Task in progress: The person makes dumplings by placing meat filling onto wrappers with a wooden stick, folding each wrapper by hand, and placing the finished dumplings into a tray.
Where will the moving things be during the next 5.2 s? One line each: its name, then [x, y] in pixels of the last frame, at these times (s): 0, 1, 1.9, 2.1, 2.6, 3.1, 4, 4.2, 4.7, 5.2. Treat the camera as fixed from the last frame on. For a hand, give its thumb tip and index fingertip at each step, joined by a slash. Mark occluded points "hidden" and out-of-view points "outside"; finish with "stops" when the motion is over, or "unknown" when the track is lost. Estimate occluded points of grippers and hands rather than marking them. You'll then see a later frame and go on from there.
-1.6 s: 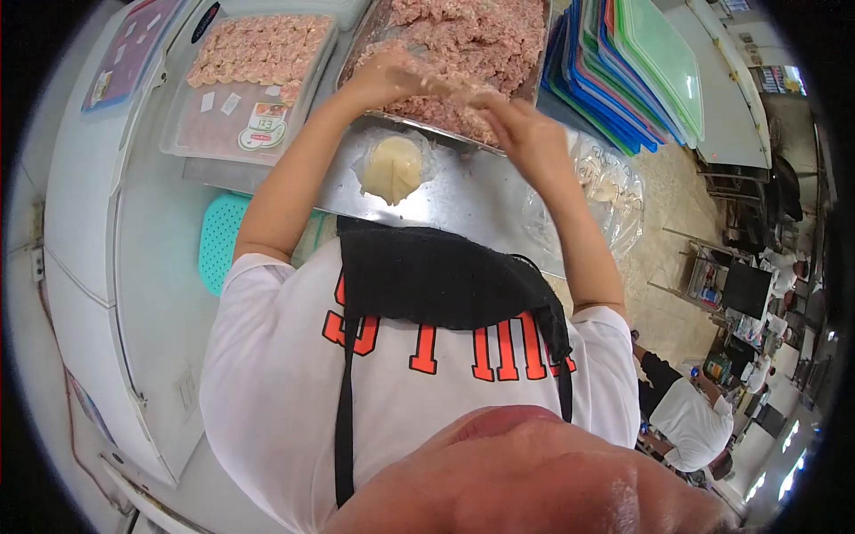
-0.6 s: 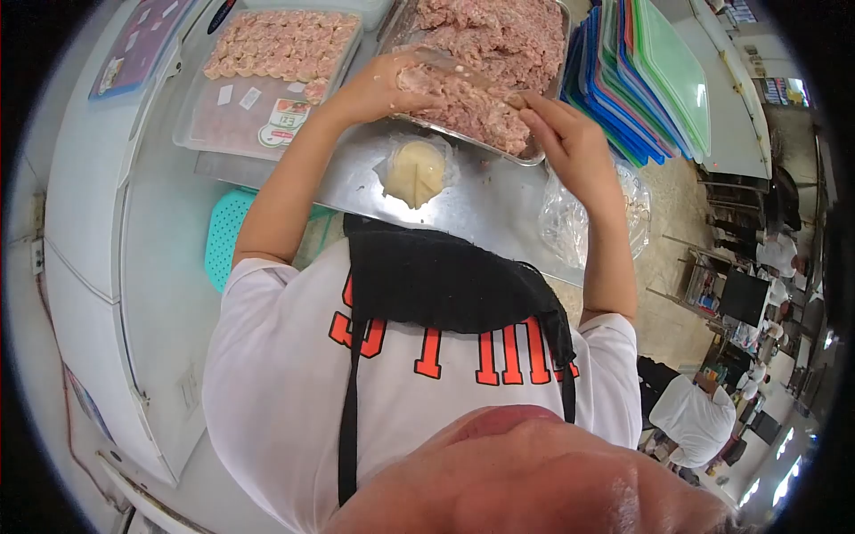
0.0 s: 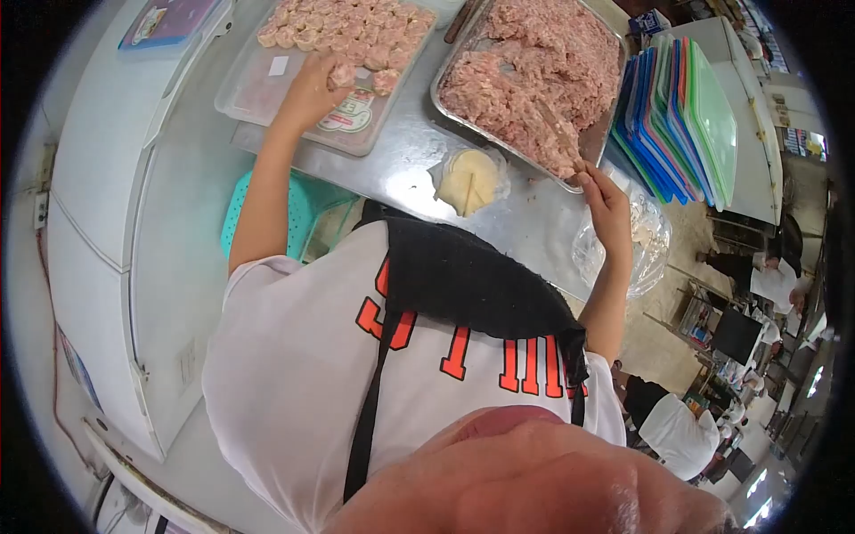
wooden stick: [558, 133] [547, 163] [564, 174] [551, 145] [545, 161] [541, 163] hidden hidden hidden hidden
meat dumpling: [343, 76] [366, 75] stops
dumpling wrapper / meat dumpling: hidden hidden hidden hidden [492, 153] [482, 174] [496, 164] [481, 155] [457, 131] [455, 130]
left hand: [348, 81]/[342, 52] [341, 65]/[336, 30] [467, 103]/[480, 84] [481, 190]/[491, 178] [486, 156]/[485, 153] [476, 174]/[481, 162] [495, 152]/[501, 147] [478, 140]/[483, 133] [451, 118]/[459, 111] [456, 127]/[463, 118]
right hand: [581, 173]/[581, 163] [566, 173]/[570, 176] [583, 173]/[588, 176] [579, 154]/[581, 155] [568, 169]/[570, 170] [558, 169]/[560, 170] [522, 183]/[520, 172] [546, 205]/[543, 195] [552, 150]/[547, 137] [552, 163]/[553, 161]

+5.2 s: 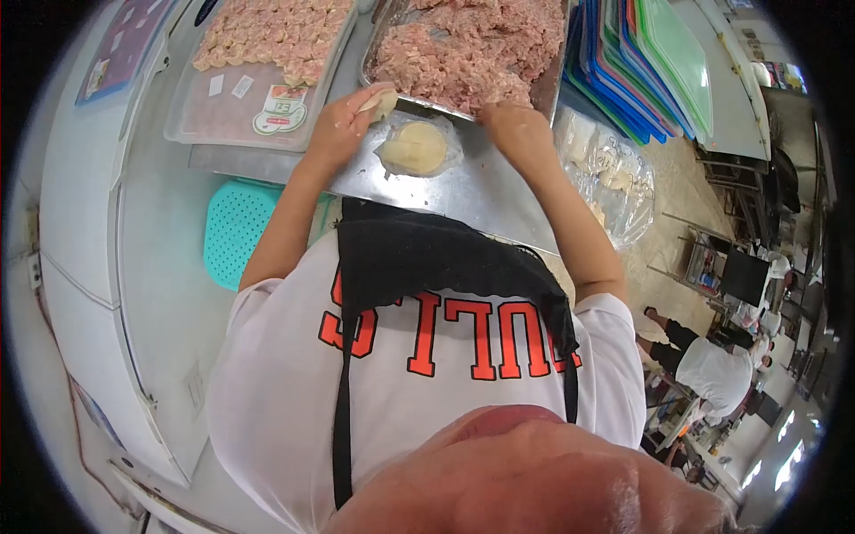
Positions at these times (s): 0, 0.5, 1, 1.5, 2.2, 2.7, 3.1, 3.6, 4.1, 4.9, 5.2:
wooden stick: hidden hidden [459, 96] [476, 67] [487, 69] [474, 63] [499, 82] [510, 63] [491, 82] [510, 69] [512, 70]
dumpling wrapper / meat dumpling: [379, 103] [387, 129] [387, 104] [413, 56] [421, 45] [423, 51] [444, 69] [428, 55] [283, 54] [272, 69] [276, 71]
left hand: [379, 100]/[387, 90] [379, 108]/[398, 107] [365, 84]/[386, 78] [376, 23]/[424, 21] [447, 57]/[441, 8] [438, 72]/[429, 45] [468, 92]/[476, 44] [454, 82]/[442, 40] [300, 67]/[285, 46] [279, 76]/[270, 28] [272, 81]/[264, 39]
right hand: [496, 116]/[498, 115] [471, 81]/[475, 80] [463, 93]/[461, 90] [511, 102]/[512, 90] [526, 99]/[518, 89] [525, 101]/[528, 85] [541, 118]/[531, 102] [555, 101]/[553, 85] [501, 103]/[495, 98] [516, 90]/[502, 88] [517, 92]/[503, 90]

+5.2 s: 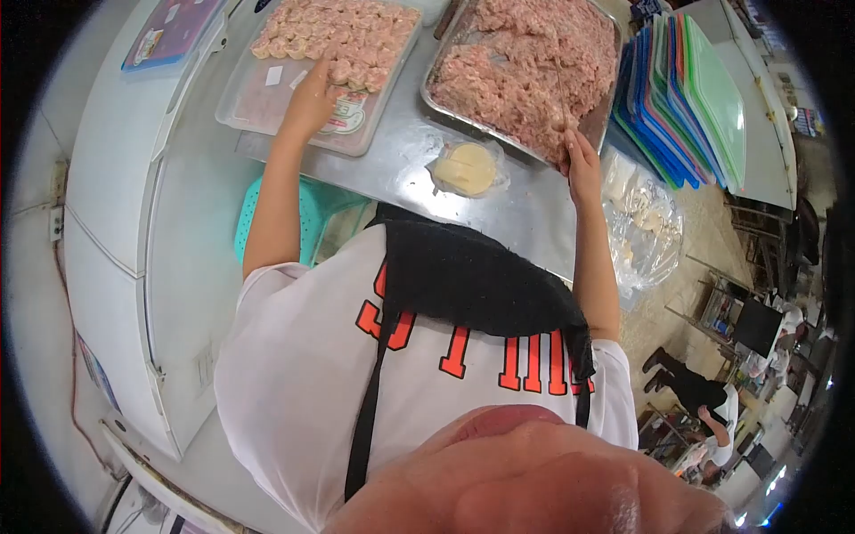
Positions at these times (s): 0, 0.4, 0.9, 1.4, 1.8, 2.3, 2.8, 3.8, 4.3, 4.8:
wooden stick: [566, 107] [563, 97] [566, 135] hidden hidden hidden hidden hidden hidden hidden
stack of round wrappers: [466, 168] [466, 168] [466, 168] [479, 175] [478, 171] [485, 168] [481, 165] [512, 101] [493, 111] [498, 119]
left hand: [335, 83]/[333, 39] [470, 173]/[475, 157] [449, 126]/[466, 134] [486, 188]/[491, 164] [477, 173]/[478, 151] [485, 176]/[484, 144] [481, 172]/[480, 143] [481, 107]/[500, 77] [464, 35]/[540, 57] [454, 46]/[531, 66]
right hand: [569, 128]/[556, 124] [572, 129]/[555, 127] [599, 148]/[601, 153] [525, 174]/[527, 166] [509, 195]/[511, 190] [505, 196]/[509, 190] [505, 199]/[509, 191] [524, 96]/[519, 84] [516, 109]/[508, 84] [519, 102]/[517, 84]

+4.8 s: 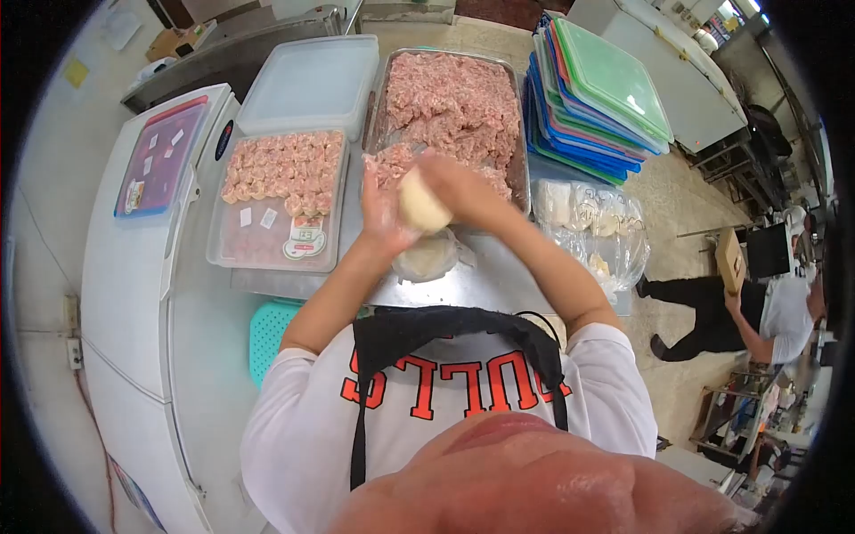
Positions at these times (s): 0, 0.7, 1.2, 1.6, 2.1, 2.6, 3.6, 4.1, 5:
stack of round wrappers: [422, 203] [411, 217] [422, 215] [406, 264] [486, 258] [491, 281] [450, 245] [423, 262] [433, 263]
round dumpling wrapper: [427, 256] [427, 256] [427, 256] [430, 258] [433, 261] [432, 251] [404, 254] [366, 233] [401, 238]
left hand: [363, 159]/[429, 148] [374, 170]/[441, 167] [383, 177]/[443, 175] [403, 182]/[473, 186] [434, 247]/[431, 242] [437, 253]/[432, 245] [393, 239]/[394, 235] [341, 225]/[346, 217] [398, 235]/[402, 239]
right hand: [427, 183]/[421, 169] [412, 203]/[410, 196] [430, 208]/[421, 190] [416, 248]/[399, 229] [473, 250]/[455, 242] [479, 266]/[459, 258] [444, 237]/[430, 208] [432, 257]/[421, 240] [441, 257]/[421, 252]

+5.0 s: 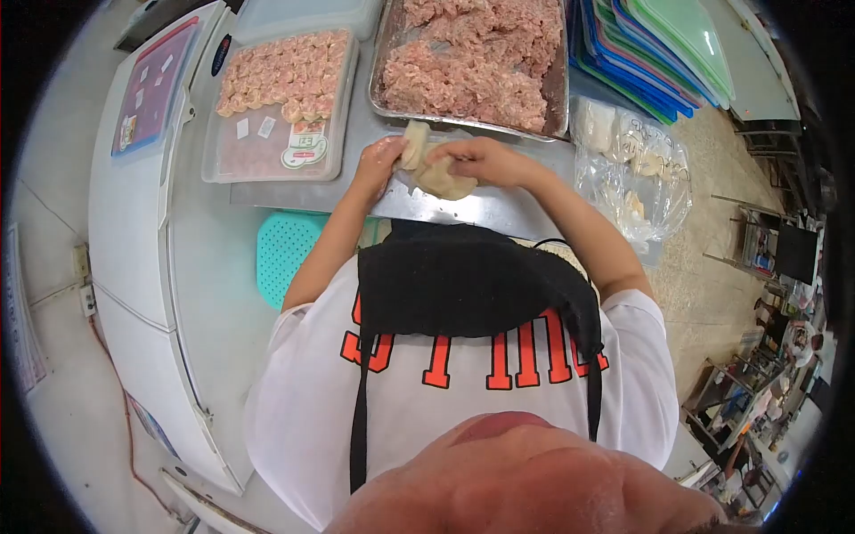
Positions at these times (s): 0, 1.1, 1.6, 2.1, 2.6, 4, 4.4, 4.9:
wooden stick: hidden hidden [514, 129] [508, 94] [505, 108] [504, 71] stops
round dumpling wrapper: [414, 144] [426, 153] [436, 155] [441, 159] [445, 152] [438, 154] [414, 149] [410, 136]
left hand: [409, 141]/[414, 146] [421, 157]/[418, 143] [431, 167]/[432, 152] [435, 164]/[447, 146] [433, 156]/[442, 139] [433, 152]/[444, 141] [406, 152]/[417, 138] [409, 140]/[417, 127]
right hand: [455, 170]/[432, 162] [456, 182]/[437, 166] [535, 131]/[529, 121] [545, 97]/[548, 99] [540, 111]/[547, 114] [522, 91]/[517, 104] stops

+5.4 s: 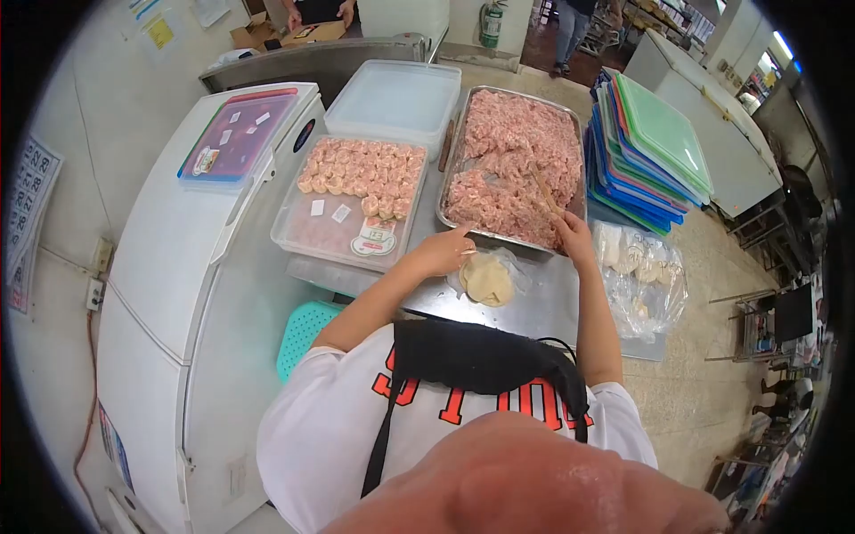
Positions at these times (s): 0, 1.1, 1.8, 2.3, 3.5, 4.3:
round dumpling wrapper: [468, 252] [469, 253] [467, 251] [467, 251] [501, 225] [504, 239]
left hand: [467, 254]/[469, 249] [467, 256]/[471, 250] [467, 255]/[470, 249] [467, 255]/[470, 249] [498, 220]/[500, 213] [507, 226]/[505, 224]

